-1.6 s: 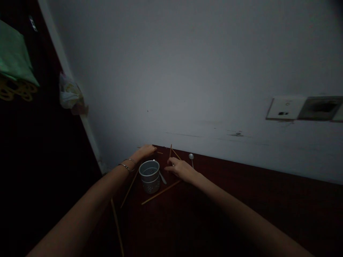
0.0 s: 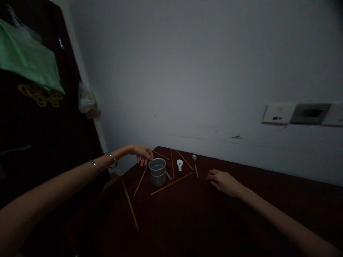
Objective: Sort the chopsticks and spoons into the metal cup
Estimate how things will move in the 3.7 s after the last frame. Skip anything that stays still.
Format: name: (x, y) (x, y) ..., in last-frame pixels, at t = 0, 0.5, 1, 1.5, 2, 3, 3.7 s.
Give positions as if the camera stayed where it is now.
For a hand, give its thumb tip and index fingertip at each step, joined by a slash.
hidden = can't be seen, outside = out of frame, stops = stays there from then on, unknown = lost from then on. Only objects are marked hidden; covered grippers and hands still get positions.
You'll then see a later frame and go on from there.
metal cup: (158, 172) (156, 168) (165, 146) stops
left hand: (153, 161)/(153, 163) (152, 160)/(151, 163) (161, 142)/(162, 144) (165, 141)/(165, 143) (165, 141)/(164, 144) (173, 156)/(169, 159) (178, 171)/(176, 174)
right hand: (213, 181)/(207, 183) (227, 192)/(219, 188) (227, 189)/(220, 187) (228, 189)/(220, 185) (229, 189)/(221, 185) (224, 184)/(218, 182) (216, 182)/(212, 179)

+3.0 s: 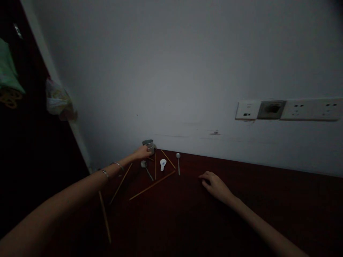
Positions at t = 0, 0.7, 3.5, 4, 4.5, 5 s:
white ceramic spoon: (163, 164) (163, 164) hidden (164, 157) stops
left hand: (155, 157)/(150, 161) (160, 172)/(158, 175) unknown
right hand: (203, 181)/(198, 179) (196, 179)/(192, 177) (197, 178)/(193, 176) (202, 175)/(196, 175) (249, 197)/(241, 186) (283, 216)/(277, 204)

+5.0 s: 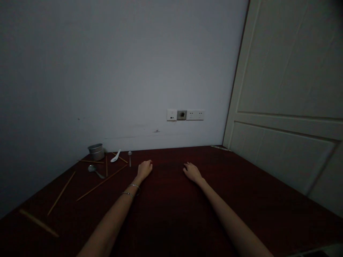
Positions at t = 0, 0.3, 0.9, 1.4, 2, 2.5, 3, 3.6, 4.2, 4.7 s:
right hand: (184, 168)/(184, 165) (185, 168)/(184, 165) (184, 168)/(184, 165) (185, 168)/(184, 165) (185, 169)/(184, 165) (185, 169)/(184, 166) (185, 170)/(184, 166) (185, 171)/(185, 166) (186, 171)/(185, 167) (177, 169)/(176, 166)

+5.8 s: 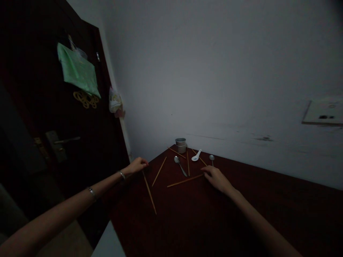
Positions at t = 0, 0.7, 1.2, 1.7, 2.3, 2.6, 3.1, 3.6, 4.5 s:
wooden chopstick: (150, 192) (151, 193) (152, 195) (146, 192) (194, 174) (252, 182) (320, 221) (316, 225) (331, 238)
wooden chopstick: (186, 180) (186, 180) (187, 180) (185, 178) (229, 160) outside outside outside outside
left hand: (146, 166)/(148, 167) (145, 175)/(141, 178) (148, 178)/(144, 181) (149, 170)/(144, 175) (192, 148)/(187, 153) (246, 152)/(234, 158) (312, 178)/(291, 183) (308, 185)/(292, 192) (312, 195)/(297, 199)
right hand: (206, 173)/(201, 170) (205, 176)/(200, 170) (206, 176)/(201, 177) (205, 174)/(200, 176) (242, 153)/(239, 141) (297, 147)/(287, 135) (341, 163)/(325, 155) (319, 171)/(312, 166) (305, 175)/(299, 173)

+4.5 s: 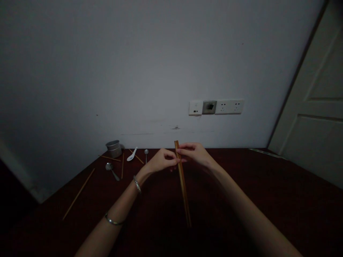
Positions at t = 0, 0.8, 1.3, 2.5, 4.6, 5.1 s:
wooden chopstick: (182, 184) (181, 180) (180, 179) (165, 210) (178, 218) (174, 221)
wooden chopstick: (184, 184) (182, 179) (182, 178) (167, 206) (181, 217) (177, 220)
left hand: (181, 162)/(177, 167) (183, 160)/(179, 166) (184, 164)/(179, 169) (169, 183)/(165, 189) (184, 191)/(180, 193) (181, 185)/(174, 186)
right hand: (177, 151)/(177, 150) (179, 149)/(180, 149) (180, 149)/(181, 148) (197, 161)/(196, 162) (198, 164)/(196, 163) (198, 165)/(196, 164)

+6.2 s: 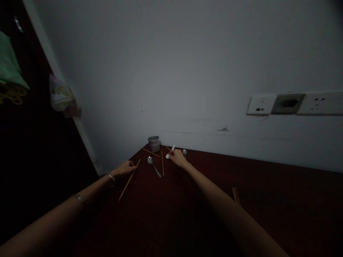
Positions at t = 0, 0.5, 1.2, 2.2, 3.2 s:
wooden chopstick: (130, 180) (130, 180) (129, 181) (217, 130) (311, 225)
wooden chopstick: (151, 153) (149, 152) (153, 143) (279, 199) (310, 219)
left hand: (139, 167)/(134, 170) (138, 168)/(135, 170) (137, 168)/(135, 171) (198, 112)/(196, 117) (276, 177)/(266, 176)
right hand: (170, 156)/(168, 156) (158, 158)/(158, 156) (165, 148)/(165, 149) (276, 124)/(264, 132) (269, 149)/(261, 152)

